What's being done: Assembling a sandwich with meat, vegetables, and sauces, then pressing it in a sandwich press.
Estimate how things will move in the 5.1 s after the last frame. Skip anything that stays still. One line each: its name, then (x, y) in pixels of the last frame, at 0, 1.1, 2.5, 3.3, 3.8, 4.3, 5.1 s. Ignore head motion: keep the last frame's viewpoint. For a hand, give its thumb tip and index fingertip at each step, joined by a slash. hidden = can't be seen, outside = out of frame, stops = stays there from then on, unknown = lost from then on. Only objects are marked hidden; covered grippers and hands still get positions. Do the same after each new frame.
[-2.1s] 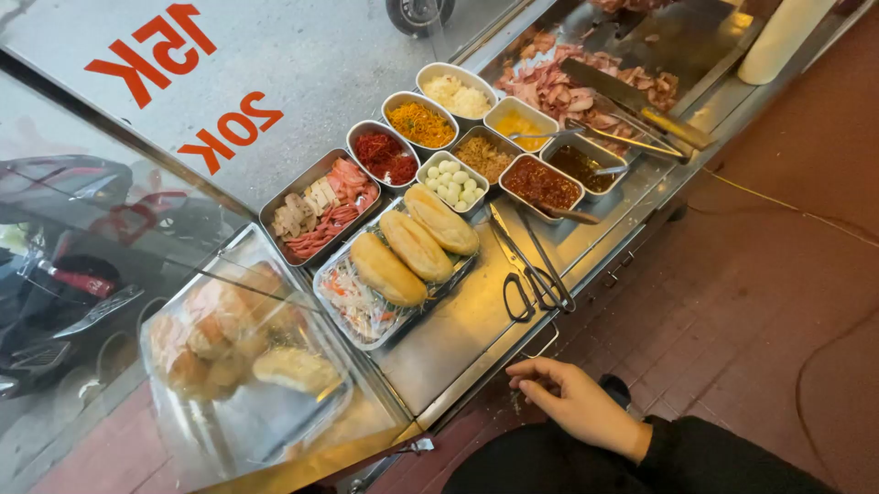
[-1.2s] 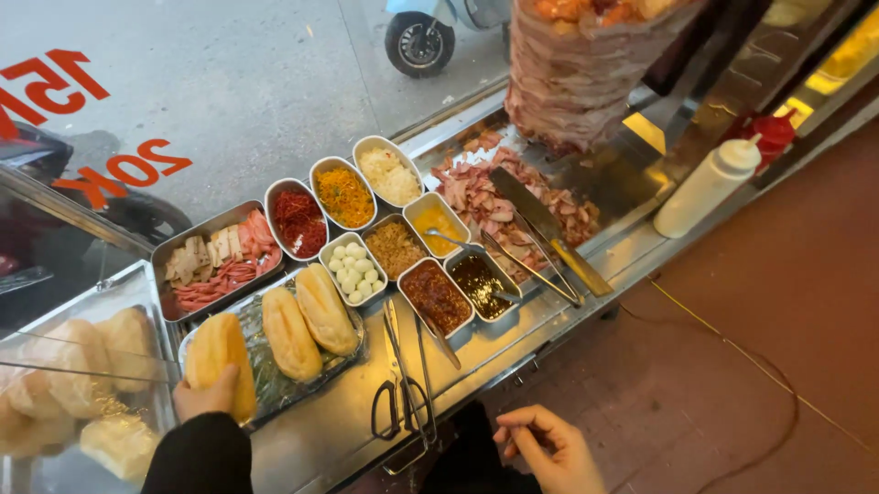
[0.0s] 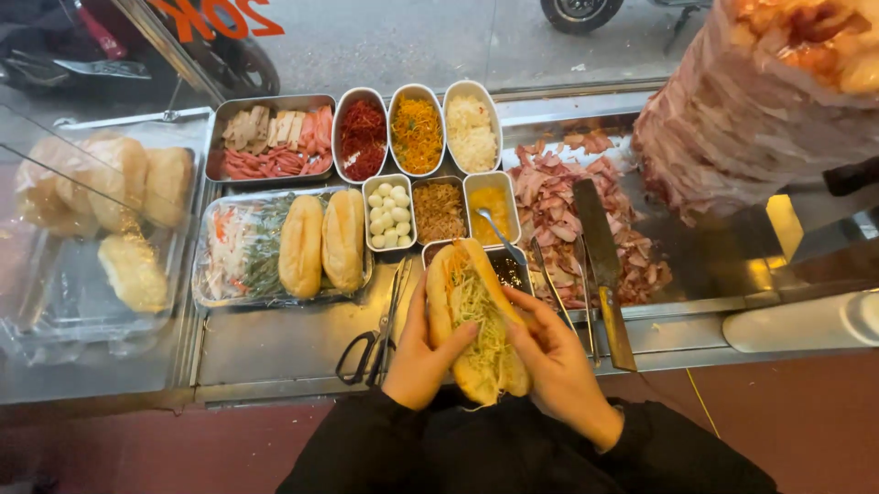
baguette sandwich roll: (474, 321) (488, 364) (486, 292) (587, 320) (646, 328) (650, 341) (614, 320)
white squeeze bottle: (803, 324) (803, 324) (803, 324) (803, 324) (849, 347) outside (831, 377)
metal spoon for dark sauce: hidden (534, 332) (562, 305) (531, 313) (516, 317) stops
left hand: (471, 327)/(433, 270) (474, 361)/(452, 314) (474, 310)/(443, 268) (532, 338)/(522, 292) (607, 331)/(576, 284) (610, 349)/(595, 296) (597, 328)/(575, 277)
right hand: (508, 329)/(501, 293) (552, 345)/(554, 362) (605, 347)/(602, 366) (800, 370)/(754, 345) outside/(854, 325) outside (791, 383)/(825, 354)

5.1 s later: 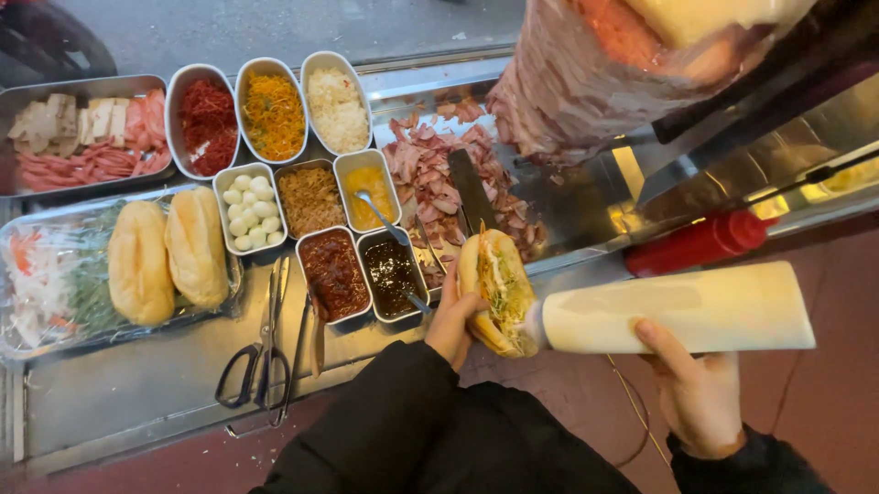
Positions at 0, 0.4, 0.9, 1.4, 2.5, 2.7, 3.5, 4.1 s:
baguette sandwich roll: (497, 292) (504, 293) (545, 286) (557, 285) (540, 267) (537, 267) (458, 277) (451, 304)
white squeeze bottle: (673, 312) (654, 310) (684, 247) stops
red squeeze bottle: (698, 243) (698, 243) (698, 243) (788, 256) (743, 246) (737, 274) (762, 226) (762, 226)
left hand: (484, 302)/(462, 252) (483, 302)/(472, 256) (532, 300)/(507, 261) (545, 302)/(514, 260) (525, 281)/(506, 232) (518, 279)/(502, 233) (448, 301)/(418, 261) (438, 331)/(411, 289)
right hand: (644, 324)/(667, 293) (680, 302)/(631, 296) (659, 270)/(624, 296) (781, 238)/(727, 245) (693, 272)/(720, 231) (717, 282)/(736, 255) (701, 255)/(686, 239) (580, 275)/(568, 283)

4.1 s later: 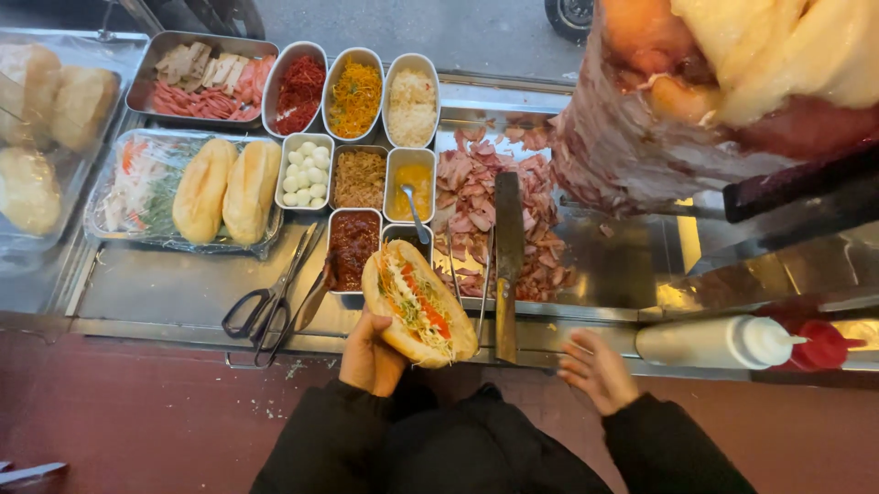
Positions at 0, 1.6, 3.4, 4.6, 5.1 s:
baguette sandwich roll: (418, 303) (261, 250) hidden (316, 285) (333, 285)
silver metal tongs: (472, 285) (555, 277) (421, 206) stops
black-handled tongs: hidden hidden (398, 225) (513, 285) (501, 281)
left hand: (390, 321)/(389, 278) (212, 271)/(246, 233) unknown
right hand: (581, 331)/(570, 336) (557, 325)/(568, 322) (409, 301)/(428, 266) (578, 292)/(545, 277) (536, 303)/(524, 279)

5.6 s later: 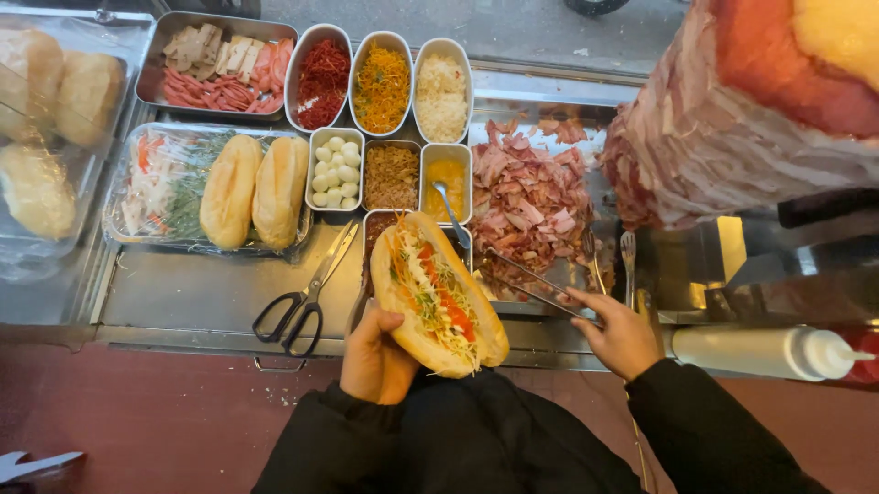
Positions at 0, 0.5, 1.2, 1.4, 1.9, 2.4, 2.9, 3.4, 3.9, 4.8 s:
baguette sandwich roll: (437, 295) (461, 292) (523, 252) (522, 256) (428, 244) (457, 267) (488, 250) (492, 247) (497, 248) (468, 287)
black-handled tongs: (541, 285) (525, 277) (563, 290) (557, 286) (546, 296) (567, 291) (583, 325) (584, 304) (574, 297) (544, 310)
left hand: (401, 312)/(404, 264) (433, 303)/(425, 258) (500, 272)/(483, 219) (492, 277)/(484, 220) (408, 266)/(390, 211) (435, 285)/(421, 238) (460, 269)/(454, 222) (462, 271)/(461, 218) (466, 268)/(466, 214) (414, 267)/(470, 250)
right hand: (572, 322)/(565, 290) (543, 313)/(540, 285) (580, 347)/(593, 303) (575, 337)/(582, 301) (568, 332)/(575, 296) (586, 330)/(590, 301) (603, 380)/(606, 329) (601, 360)/(611, 318) (590, 355)/(603, 316) (552, 394)/(576, 338)

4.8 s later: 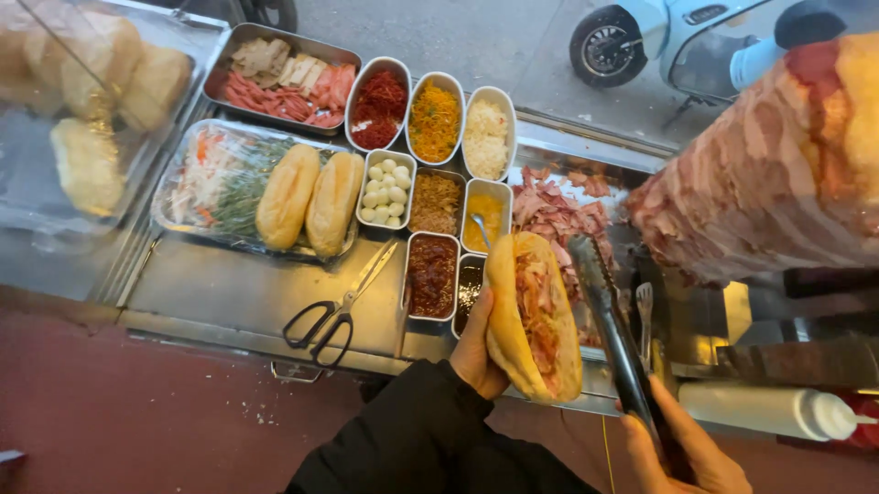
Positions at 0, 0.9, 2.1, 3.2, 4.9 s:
baguette sandwich roll: (533, 316) outside outside hidden hidden
black-handled tongs: (618, 343) outside outside outside (572, 337)
left hand: (489, 291)/(531, 282) outside outside outside unknown
right hand: (625, 422)/(649, 372) outside outside outside (566, 394)/(566, 384)

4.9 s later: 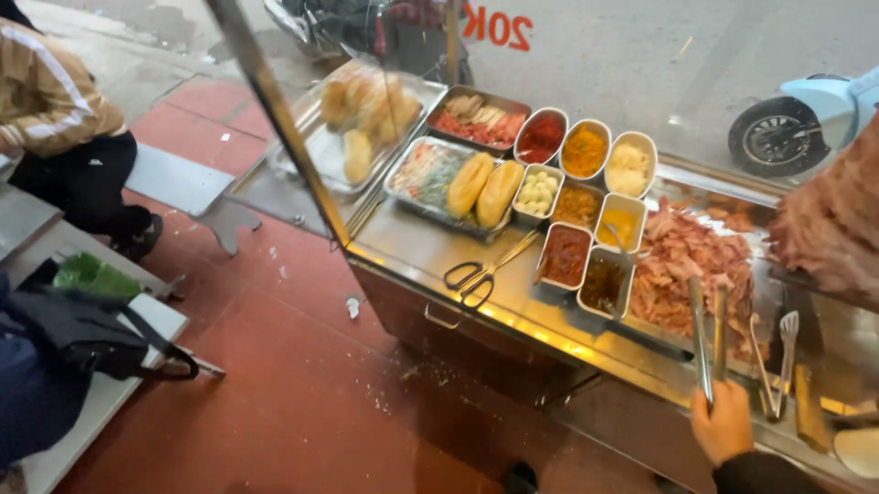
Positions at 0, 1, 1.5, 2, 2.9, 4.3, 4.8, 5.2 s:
baguette sandwich roll: (468, 184) (474, 172) (551, 137) (787, 360) (776, 396) (730, 330) (732, 340) (760, 363)
white squeeze bottle: (858, 450) (858, 450) (858, 450) (858, 450) (858, 450) outside outside outside
black-handled tongs: (709, 336) (682, 288) stops
right hand: (698, 391)/(699, 385) (698, 430)/(688, 413) (718, 310)/(711, 303) (776, 367)/(772, 342) outside outside outside outside

